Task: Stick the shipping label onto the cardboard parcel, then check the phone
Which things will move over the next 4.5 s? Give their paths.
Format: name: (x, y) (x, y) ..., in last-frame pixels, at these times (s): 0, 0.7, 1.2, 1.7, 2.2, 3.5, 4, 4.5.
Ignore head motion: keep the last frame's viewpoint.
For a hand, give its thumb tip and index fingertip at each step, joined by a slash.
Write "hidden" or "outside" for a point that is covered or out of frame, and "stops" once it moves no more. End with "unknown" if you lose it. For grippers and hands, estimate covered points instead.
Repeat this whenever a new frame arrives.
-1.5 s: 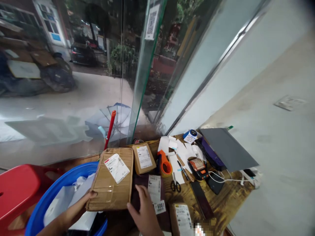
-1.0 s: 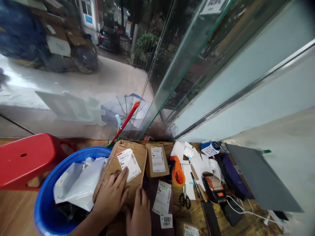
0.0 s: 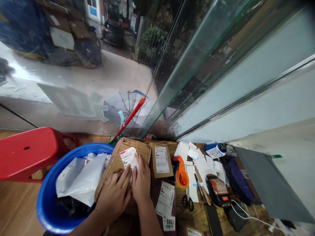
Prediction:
left hand: (128, 186)/(132, 170) (131, 186)/(134, 171) (129, 185)/(130, 173) (131, 186)/(131, 172) (132, 184)/(133, 171) (135, 182)/(132, 165) (135, 182)/(131, 166) (137, 186)/(133, 167)
right hand: (136, 168)/(138, 155) (137, 169)/(138, 156) (154, 170)/(172, 163) stops

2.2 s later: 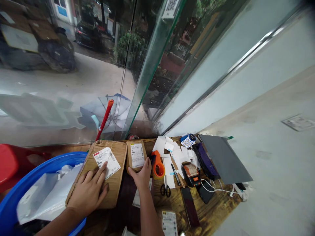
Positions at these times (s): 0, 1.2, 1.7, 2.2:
white padded mailer marked 6008: (127, 232) hidden outside outside

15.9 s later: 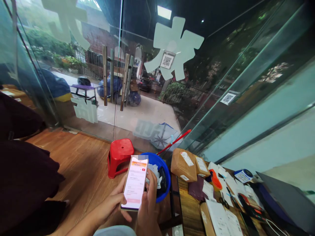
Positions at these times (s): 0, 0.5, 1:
smartphone with lit screen: (135, 183) (135, 182) (130, 178)
left hand: (126, 202)/(130, 169) (126, 200)/(131, 169) (121, 191)/(122, 169)
right hand: (148, 189)/(150, 171) (141, 194)/(143, 175) unknown

